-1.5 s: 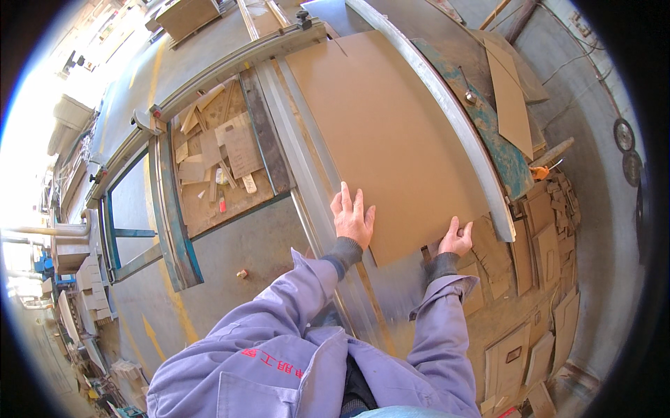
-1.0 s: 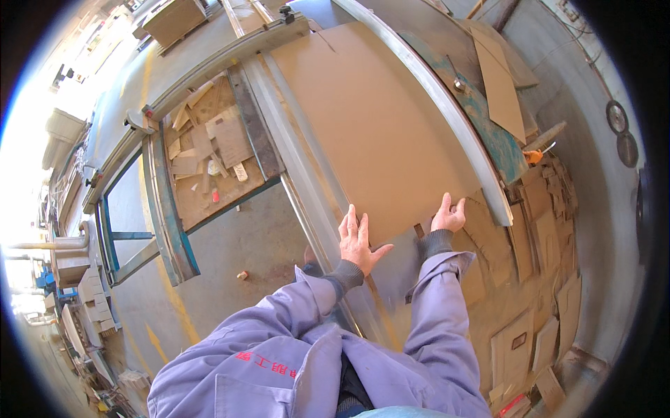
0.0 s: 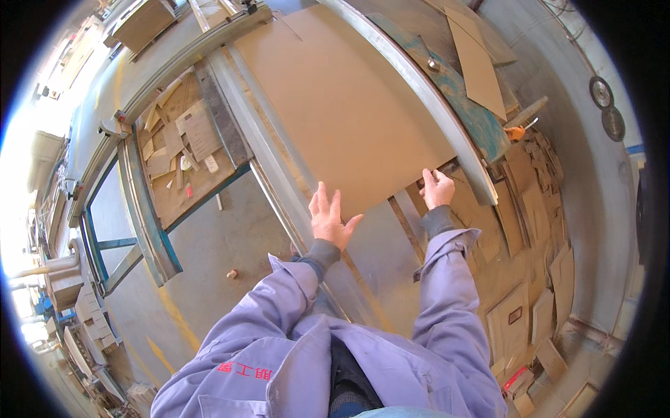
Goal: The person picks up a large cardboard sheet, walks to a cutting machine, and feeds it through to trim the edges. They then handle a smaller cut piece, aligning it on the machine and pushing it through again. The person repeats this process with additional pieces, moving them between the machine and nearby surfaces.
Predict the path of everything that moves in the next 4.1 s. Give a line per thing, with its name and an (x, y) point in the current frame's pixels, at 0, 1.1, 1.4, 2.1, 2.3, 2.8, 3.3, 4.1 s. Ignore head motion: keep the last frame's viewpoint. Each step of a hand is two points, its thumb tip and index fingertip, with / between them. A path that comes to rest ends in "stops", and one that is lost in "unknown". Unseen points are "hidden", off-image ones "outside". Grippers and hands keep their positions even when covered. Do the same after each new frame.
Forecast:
large brown board sheet: (343, 104) (321, 100) (323, 97) (316, 96) (317, 93) (307, 94) (314, 95) (296, 113)
metal sliding saw table: (293, 178) (287, 185) (284, 183) (280, 179) (277, 179) (271, 178) (271, 184) (271, 195)
left hand: (360, 218)/(339, 194) (352, 209)/(330, 185) (352, 208)/(329, 183) (346, 199)/(324, 176) unknown
right hand: (425, 170)/(425, 179) (431, 152)/(411, 140) (431, 150)/(411, 140) (422, 142)/(403, 133) (418, 140)/(400, 129) stops

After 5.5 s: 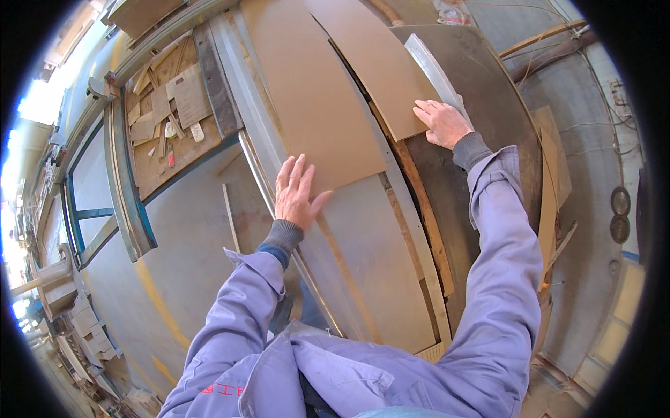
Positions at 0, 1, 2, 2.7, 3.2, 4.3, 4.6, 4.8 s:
narrow brown board panel: (382, 65) (398, 231) (125, 314) (77, 280) (83, 44) (91, 55) (88, 70) (82, 79)
metal sliding saw table: (277, 157) outside stops
left hand: (326, 192)/(310, 167) (367, 183)/(373, 188) (169, 351)/(162, 340) (119, 302)/(118, 297) (90, 74)/(100, 67) (95, 86)/(103, 94) (87, 100)/(98, 105) (80, 114)/(85, 123)
right hand: (432, 131)/(418, 108) (409, 321)/(403, 309) (254, 329)/(242, 315) (195, 220)/(169, 191) (180, 7)/(183, 1) (155, 48)/(165, 47) outside outside

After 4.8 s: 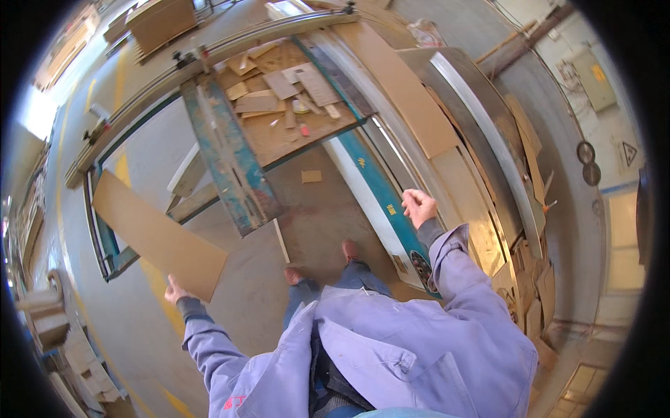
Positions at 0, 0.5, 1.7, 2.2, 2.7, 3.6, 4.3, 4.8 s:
large brown board sheet: (403, 84) (403, 84) (417, 96) (435, 118) (462, 169) (504, 205) (501, 181) (501, 175)
narrow brown board panel: (157, 238) (160, 262) stops
left hand: (168, 274)/(172, 281) (320, 200)/(313, 195) (418, 159)/(414, 164) (441, 201)/(439, 205) (458, 221)/(454, 223) (481, 206)/(477, 207) (482, 180)/(479, 161) (486, 180)/(479, 160)
right hand: (405, 195)/(403, 194) (451, 167)/(450, 165) (456, 157)/(452, 158) (469, 188)/(457, 193) (497, 239)/(486, 239) (515, 284)/(506, 284) (514, 263)/(504, 264) (517, 258)/(507, 258)

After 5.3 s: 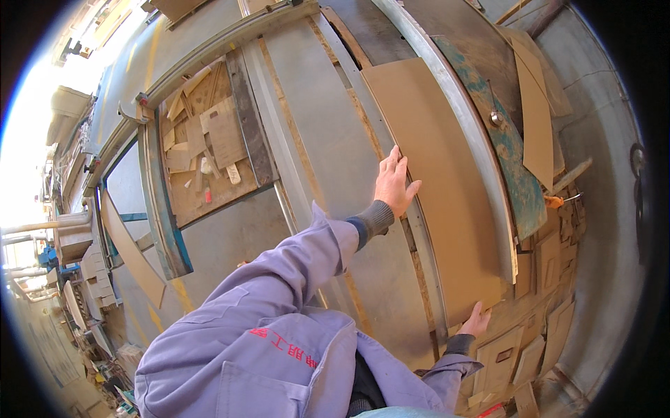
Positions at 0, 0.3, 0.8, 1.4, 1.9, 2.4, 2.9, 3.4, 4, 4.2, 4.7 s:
large brown board sheet: (442, 180) (443, 181) (442, 179) (440, 174) (438, 172) (437, 167) (435, 159) (433, 153) (427, 135) (426, 133) (423, 128)
left hand: (416, 185)/(405, 157) (420, 185)/(406, 159) (418, 182)/(404, 155) (416, 177)/(400, 151) (415, 174)/(398, 147) (413, 165)/(395, 139) (412, 160)/(394, 132) (419, 186)/(403, 155) (407, 157)/(389, 130) (409, 160)/(391, 132) (415, 180)/(399, 150)
right hand: (481, 303)/(487, 301) (479, 306)/(491, 305) (481, 306)/(494, 306) (483, 301)/(497, 301) (482, 299)/(496, 299) (480, 292)/(494, 294) (481, 284)/(495, 284) (479, 276)/(494, 277) (473, 253)/(488, 252) (471, 250)/(487, 249) (470, 243)/(488, 242)

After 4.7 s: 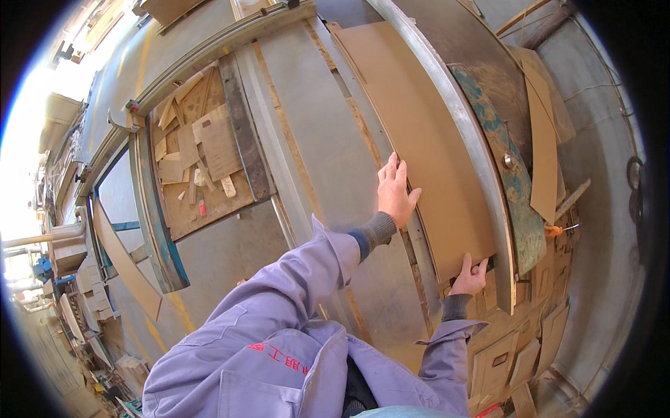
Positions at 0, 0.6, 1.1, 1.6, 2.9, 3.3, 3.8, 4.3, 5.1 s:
large brown board sheet: (427, 138) (416, 122) (413, 121) (408, 124) (405, 115) (404, 114) (401, 113) (400, 110) (407, 116)
left hand: (416, 193)/(401, 162) (408, 167)/(390, 137) (422, 219)/(409, 189) (420, 220)/(409, 190) (337, 216)/(332, 212) stops
right hand: (469, 256)/(486, 256) (461, 233)/(480, 232) (456, 228)/(473, 222) (463, 231)/(455, 213) (457, 219)/(452, 203) (456, 211)/(450, 196) (454, 202)/(447, 188) stops

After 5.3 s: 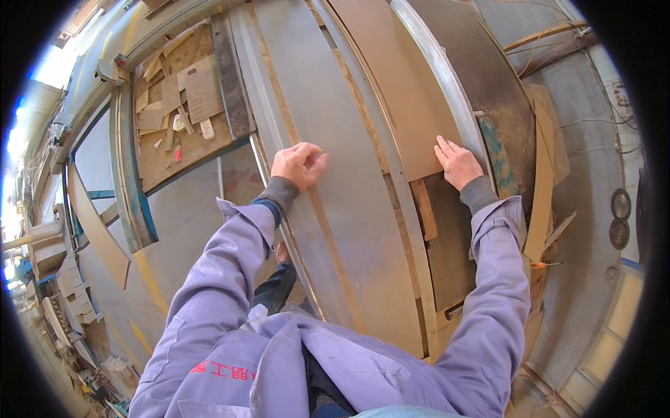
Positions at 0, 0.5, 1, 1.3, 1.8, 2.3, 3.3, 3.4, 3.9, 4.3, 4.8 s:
large brown board sheet: (403, 71) (406, 81) (406, 85) (399, 71) (389, 49) (395, 58) (241, 91) (231, 90) (173, 94) (203, 93) (222, 99)
thin board offcut strip: hidden hidden (367, 69) (367, 69) (367, 69) (367, 69) (367, 69) (367, 69) (359, 30) (358, 28) hidden
metal sliding saw table: (320, 127) (320, 134) (315, 141) (308, 138) (289, 126) (262, 92) stops
left hand: (324, 157)/(318, 156) (324, 158)/(318, 156) (325, 158)/(318, 155) (326, 159)/(320, 157) (324, 158)/(319, 157) (325, 150)/(316, 142) (219, 82)/(225, 74) (209, 84)/(214, 76) (152, 119)/(153, 110) (176, 124)/(177, 115) (192, 143)/(188, 134)
right hand: (447, 160)/(440, 146) (449, 161)/(440, 147) (450, 163)/(441, 147) (446, 147)/(436, 132) (443, 127)/(431, 109) (435, 94)/(431, 83) (353, 86)/(368, 80) (354, 78)/(369, 71) (384, 77)/(391, 71) (390, 74)/(396, 72) unknown

